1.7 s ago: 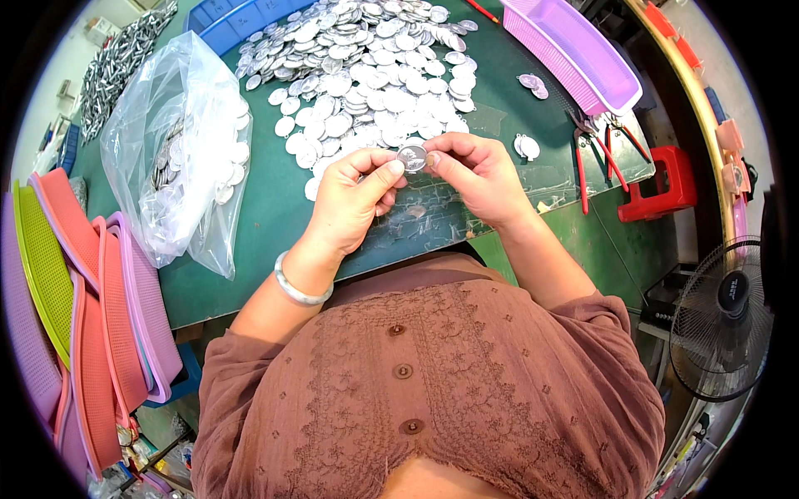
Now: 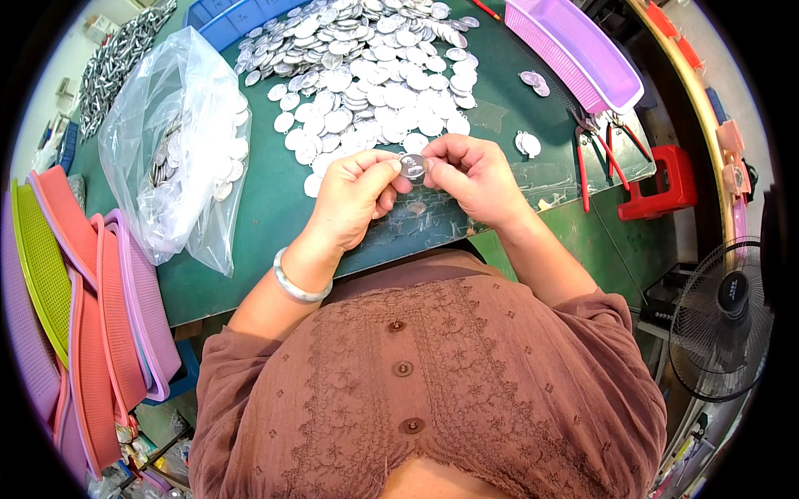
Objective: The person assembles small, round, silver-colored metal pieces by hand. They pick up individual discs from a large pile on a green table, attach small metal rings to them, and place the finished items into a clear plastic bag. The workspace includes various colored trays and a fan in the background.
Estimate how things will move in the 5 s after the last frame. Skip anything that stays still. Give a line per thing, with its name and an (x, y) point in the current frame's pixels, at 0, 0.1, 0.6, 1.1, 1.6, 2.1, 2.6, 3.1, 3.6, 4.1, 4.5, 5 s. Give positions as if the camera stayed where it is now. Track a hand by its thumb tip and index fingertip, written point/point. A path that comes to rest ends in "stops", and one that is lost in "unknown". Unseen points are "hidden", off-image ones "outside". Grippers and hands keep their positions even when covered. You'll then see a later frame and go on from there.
round silver metal disc: (412, 166) (407, 157) (391, 166) (381, 165) hidden hidden hidden hidden hidden hidden hidden hidden
round silver metal disc: (415, 143) (415, 143) (415, 143) (411, 149) (407, 155) (407, 153) (411, 151) (406, 152) (406, 154) (374, 178) hidden hidden
left hand: (393, 162)/(406, 166) (389, 154)/(406, 154) (384, 152)/(395, 146) (380, 158)/(392, 145) (393, 159)/(392, 159) (388, 156)/(395, 155) (385, 151)/(396, 154) (386, 152)/(399, 142) (385, 155)/(397, 139) (381, 154)/(386, 151) (385, 161)/(394, 155) (388, 161)/(398, 157)
right hand: (428, 166)/(421, 165) (429, 166)/(422, 159) (438, 151)/(435, 134) (426, 147)/(427, 140) (424, 148)/(415, 153) (428, 145)/(417, 152) (432, 147)/(418, 143) (427, 159)/(419, 150) (427, 164)/(421, 152) (440, 134)/(442, 115) (441, 133)/(431, 110) (445, 134)/(438, 120)

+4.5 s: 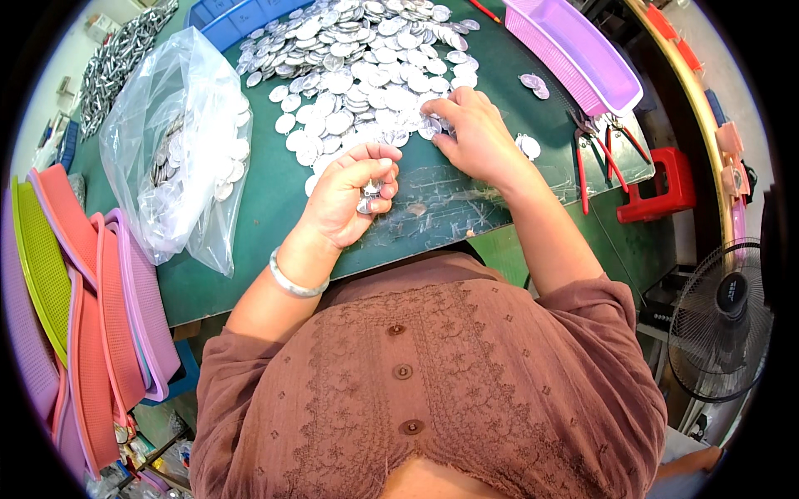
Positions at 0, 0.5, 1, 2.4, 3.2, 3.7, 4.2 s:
round silver metal disc: (431, 127) (431, 130) (436, 134) (402, 152) (405, 155) (408, 151) (399, 151)
right hand: (441, 135)/(432, 112) (446, 136)/(438, 122) (448, 139)/(440, 122) (420, 157)/(420, 156) (425, 158)/(417, 163) (424, 160)/(420, 152) (422, 165)/(420, 153)

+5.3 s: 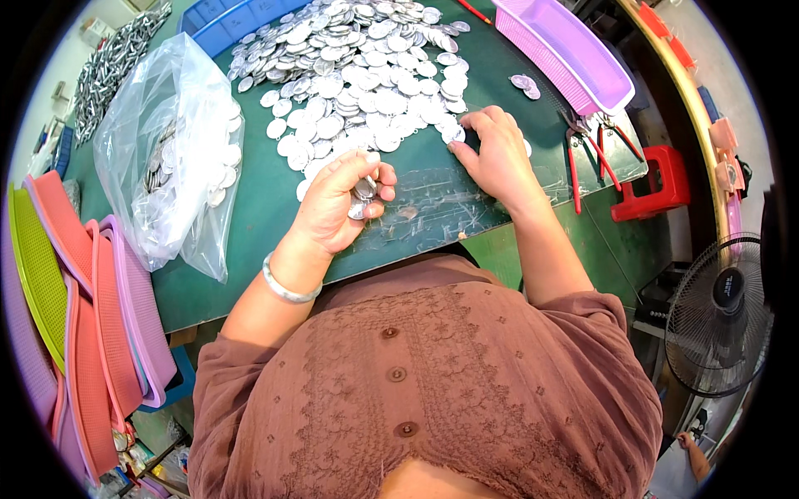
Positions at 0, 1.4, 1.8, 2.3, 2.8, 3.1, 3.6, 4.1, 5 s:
round silver metal disc: (454, 133) (400, 162) (394, 155) (389, 159) (387, 163) (374, 173) hidden hidden hidden
round silver metal disc: hidden hidden hidden hidden hidden hidden (409, 130) (395, 157) (391, 149)
handful of silver discs: (361, 202) (357, 178) (359, 185) (361, 194) (363, 203) (360, 201) (359, 201) hidden hidden
left hand: (370, 160)/(377, 168) (391, 171)/(393, 162) (380, 161)/(383, 154) (379, 161)/(389, 144) (380, 171)/(395, 144) (371, 157)/(383, 161) (373, 163)/(381, 158) (378, 158)/(382, 162) (384, 163)/(391, 162)
right hand: (460, 144)/(467, 124) (417, 165)/(406, 128) (414, 168)/(411, 149) (416, 169)/(413, 160) (410, 175)/(409, 167) (424, 135)/(421, 118) (414, 132)/(411, 118) (402, 144)/(394, 127) (408, 152)/(402, 147)

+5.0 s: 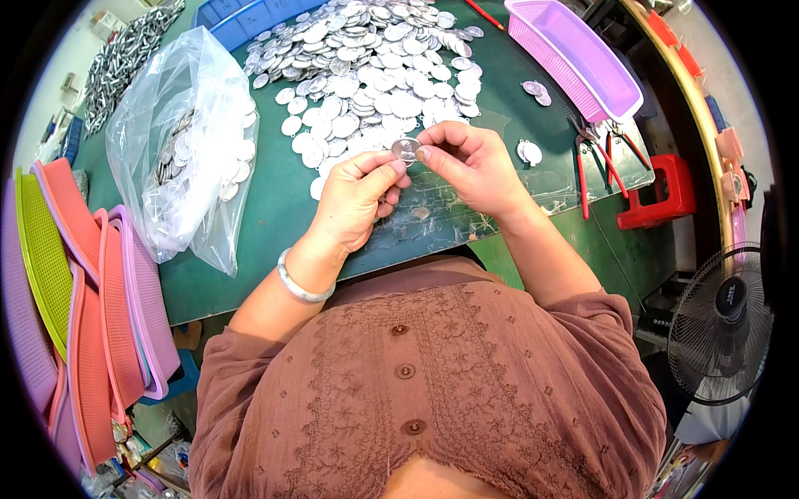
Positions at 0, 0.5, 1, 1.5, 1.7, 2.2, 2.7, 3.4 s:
round silver metal disc: (406, 150) (411, 150) (411, 153) (409, 162) (409, 169) (410, 171) (410, 173) (405, 159)
handful of silver discs: hidden (380, 202) (380, 204) hidden hidden hidden (370, 176) (365, 174)
right hand: (423, 153)/(417, 148) (426, 147)/(423, 154) (426, 148)/(428, 163) (423, 159)/(422, 177) (417, 163)/(416, 183) (430, 164)/(421, 166) (428, 173)/(420, 171) (432, 171)/(424, 145)

